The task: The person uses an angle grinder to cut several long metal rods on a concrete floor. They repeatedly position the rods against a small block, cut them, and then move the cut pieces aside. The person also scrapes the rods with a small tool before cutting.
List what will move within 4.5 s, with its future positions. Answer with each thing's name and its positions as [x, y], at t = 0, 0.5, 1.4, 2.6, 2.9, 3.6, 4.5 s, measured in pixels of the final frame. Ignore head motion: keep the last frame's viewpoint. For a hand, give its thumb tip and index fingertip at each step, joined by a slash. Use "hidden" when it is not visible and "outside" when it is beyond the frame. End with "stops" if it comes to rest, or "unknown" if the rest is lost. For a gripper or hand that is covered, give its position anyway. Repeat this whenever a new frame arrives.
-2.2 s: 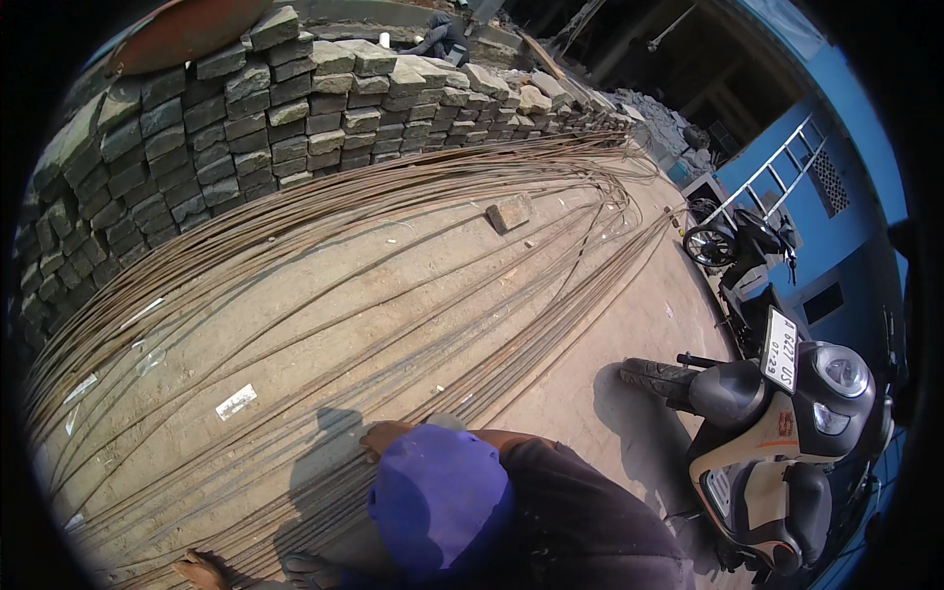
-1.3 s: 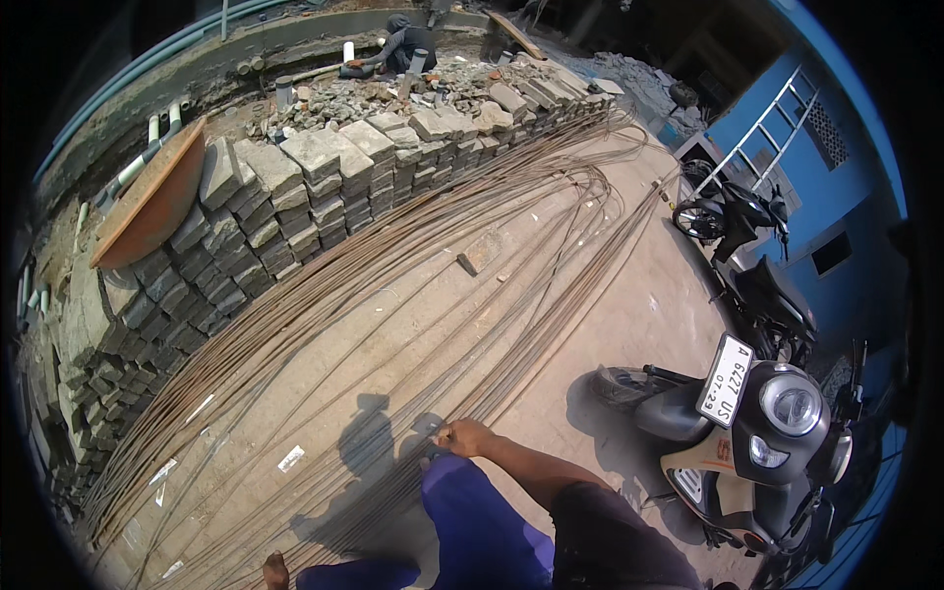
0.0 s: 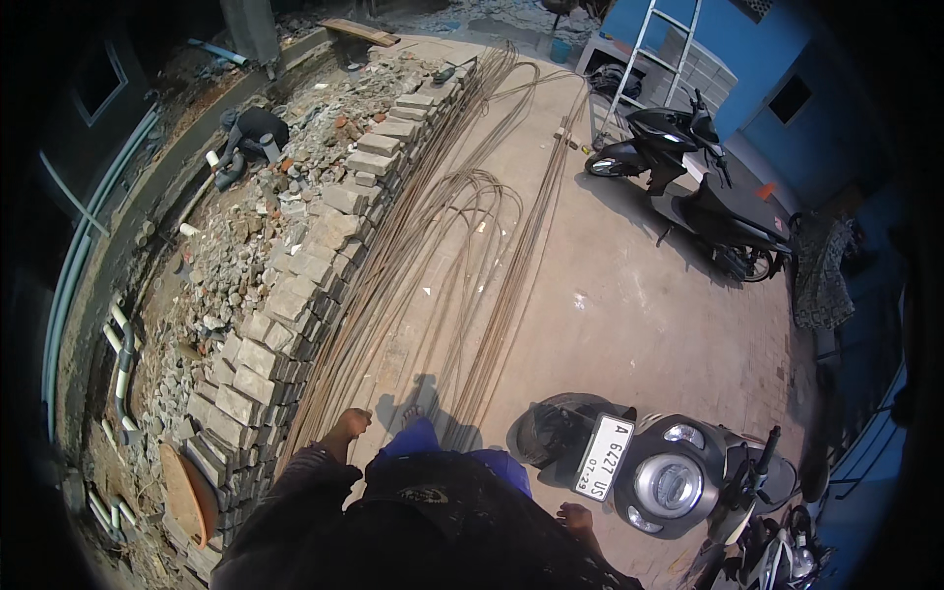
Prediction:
left hand: [371, 413]/[370, 420] [472, 278]/[464, 285] [487, 122]/[478, 137] [523, 75]/[511, 80] [523, 58]/[515, 59] [559, 63]/[555, 66] [565, 59]/[568, 68]
right hand: [561, 504]/[557, 505] [570, 427]/[568, 430] outside outside [583, 30]/[580, 37] [568, 54]/[561, 60] [550, 64]/[546, 67]

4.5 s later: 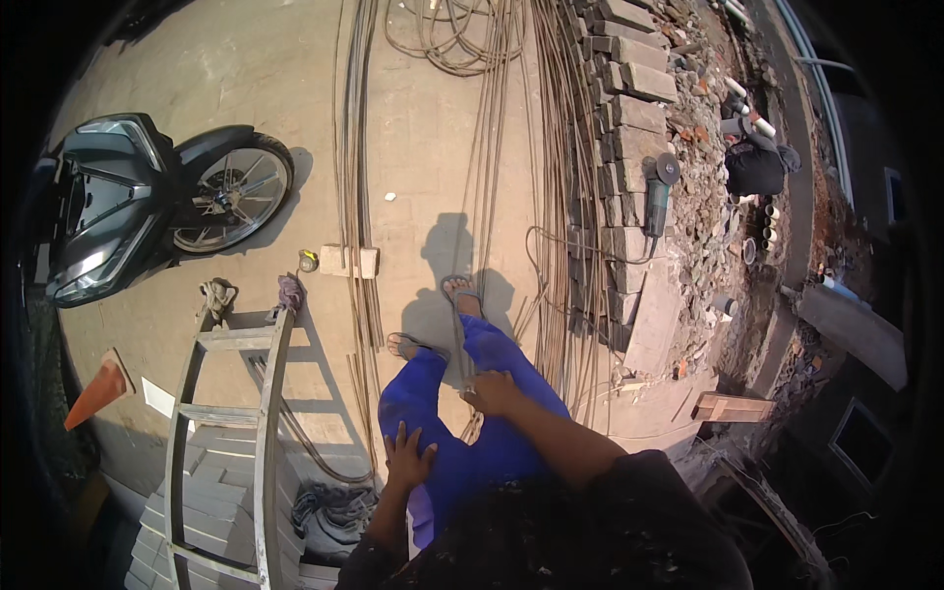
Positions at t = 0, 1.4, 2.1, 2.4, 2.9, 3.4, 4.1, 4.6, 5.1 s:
teal angle grinder: [658, 196] [485, 168] [366, 242] [370, 244] [389, 228] [384, 242] [380, 242] stops
left hand: [434, 450]/[416, 432] [454, 233]/[445, 211] [409, 262]/[390, 251] [415, 263]/[400, 255] [419, 268]/[412, 256] [372, 301]/[356, 303] stops
right hand: [465, 395]/[470, 387] [490, 176]/[490, 176] [363, 246]/[362, 233] [365, 238]/[369, 227] [389, 223]/[391, 216] [392, 246]/[389, 229] stops

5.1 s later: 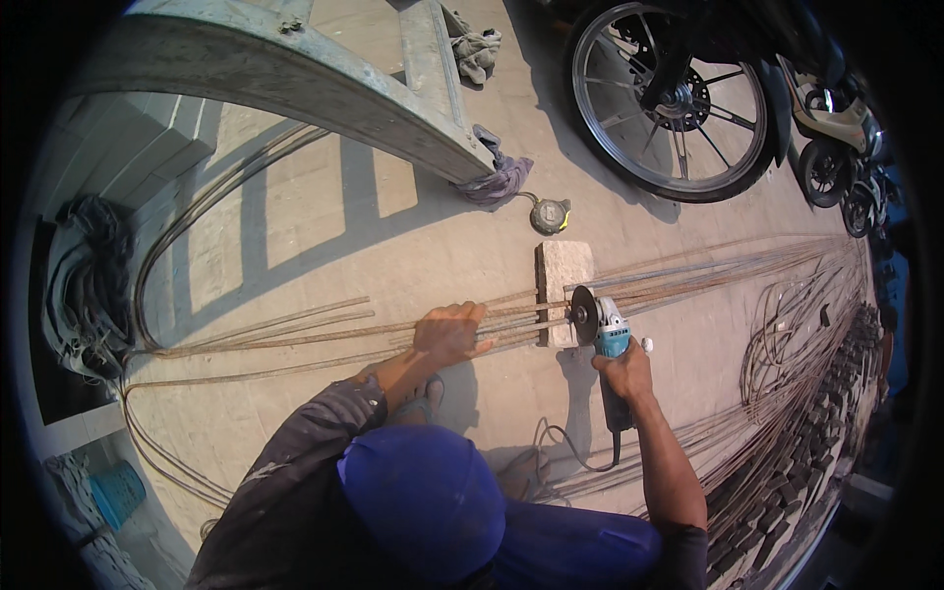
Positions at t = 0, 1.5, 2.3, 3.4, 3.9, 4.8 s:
left hand: [488, 343]/[474, 317] [488, 342]/[478, 312] [488, 344]/[475, 315] [490, 344]/[480, 311] [483, 346]/[498, 332] [475, 345]/[486, 331]

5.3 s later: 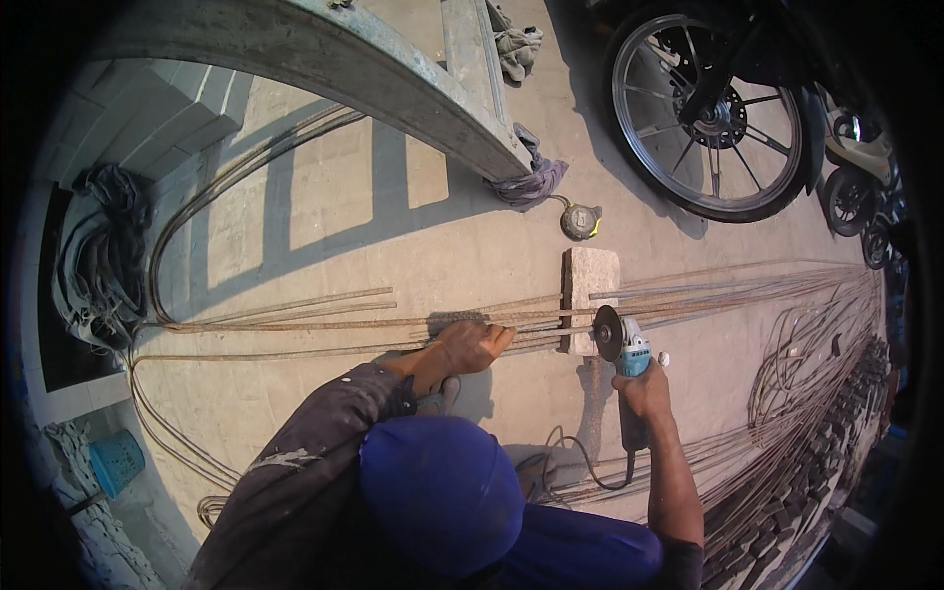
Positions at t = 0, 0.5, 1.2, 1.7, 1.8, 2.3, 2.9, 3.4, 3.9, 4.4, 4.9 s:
left hand: [495, 344]/[505, 333] [497, 344]/[504, 332] [498, 345]/[510, 332] [505, 335]/[502, 319] [504, 337]/[501, 325] [500, 351]/[500, 340] [503, 320]/[490, 322] stops

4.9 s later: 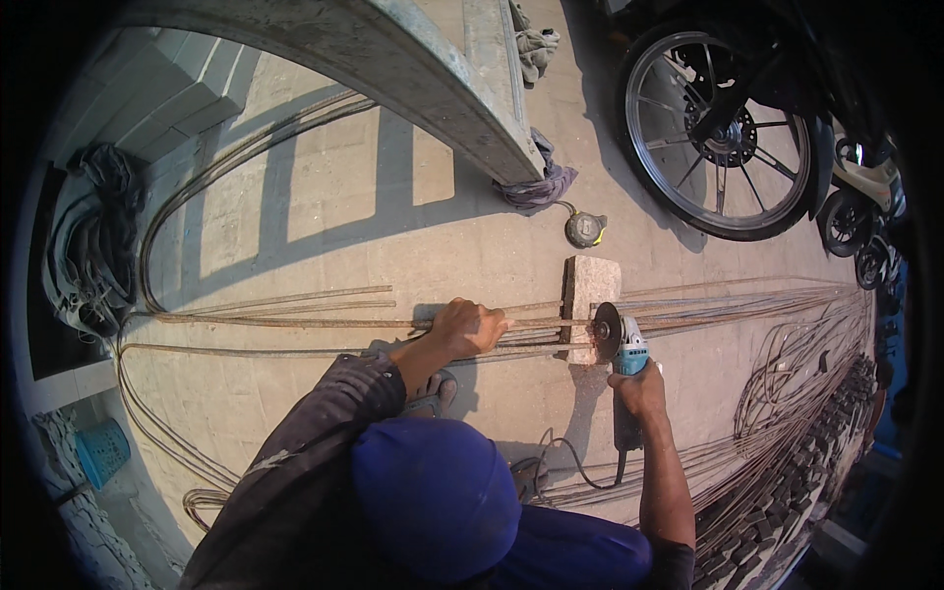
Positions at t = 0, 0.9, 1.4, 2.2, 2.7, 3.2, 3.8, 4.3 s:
teal angle grinder: [628, 364] [629, 362] [630, 363] [631, 363] [645, 365] [638, 377] [629, 383] [629, 388]
long bent rusty metal rod: [472, 324] [473, 325] [473, 326] [473, 325] [478, 322] [477, 347] stops
left hand: [506, 326]/[491, 325] [508, 327]/[492, 325] [509, 326]/[492, 325] [508, 325]/[491, 326] [517, 330]/[498, 331] [500, 351]/[496, 344] stops
right hand: [616, 378]/[633, 367] [617, 377]/[633, 366] [619, 376]/[635, 366] [620, 377]/[634, 367] [629, 378]/[646, 366] [623, 390]/[643, 378] [613, 396]/[634, 385] [615, 403]/[634, 391]

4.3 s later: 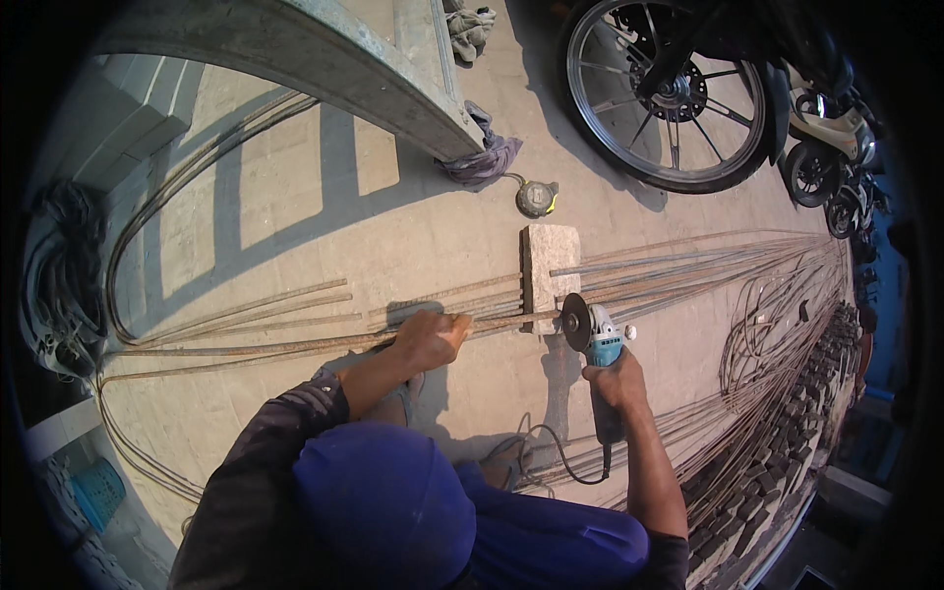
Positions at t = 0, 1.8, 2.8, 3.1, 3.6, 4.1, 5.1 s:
teal angle grinder: [603, 354] [644, 351] [659, 456] [629, 491] [622, 489] [641, 482] [648, 484]
long bent rusty metal rod: [437, 330] [431, 298] [513, 326] [407, 306] [402, 302] [394, 302] [390, 312]
left hand: [462, 335]/[459, 325] [463, 307]/[459, 294] [526, 354]/[537, 334] [418, 323]/[431, 274] [400, 327]/[412, 284] [395, 323]/[409, 284] [403, 320]/[411, 298]
right hand: [590, 371]/[609, 356] [632, 351]/[638, 344] [641, 436]/[631, 433] [621, 478]/[610, 475] [610, 483]/[594, 479] [613, 480]/[621, 496] [514, 436]/[518, 426]

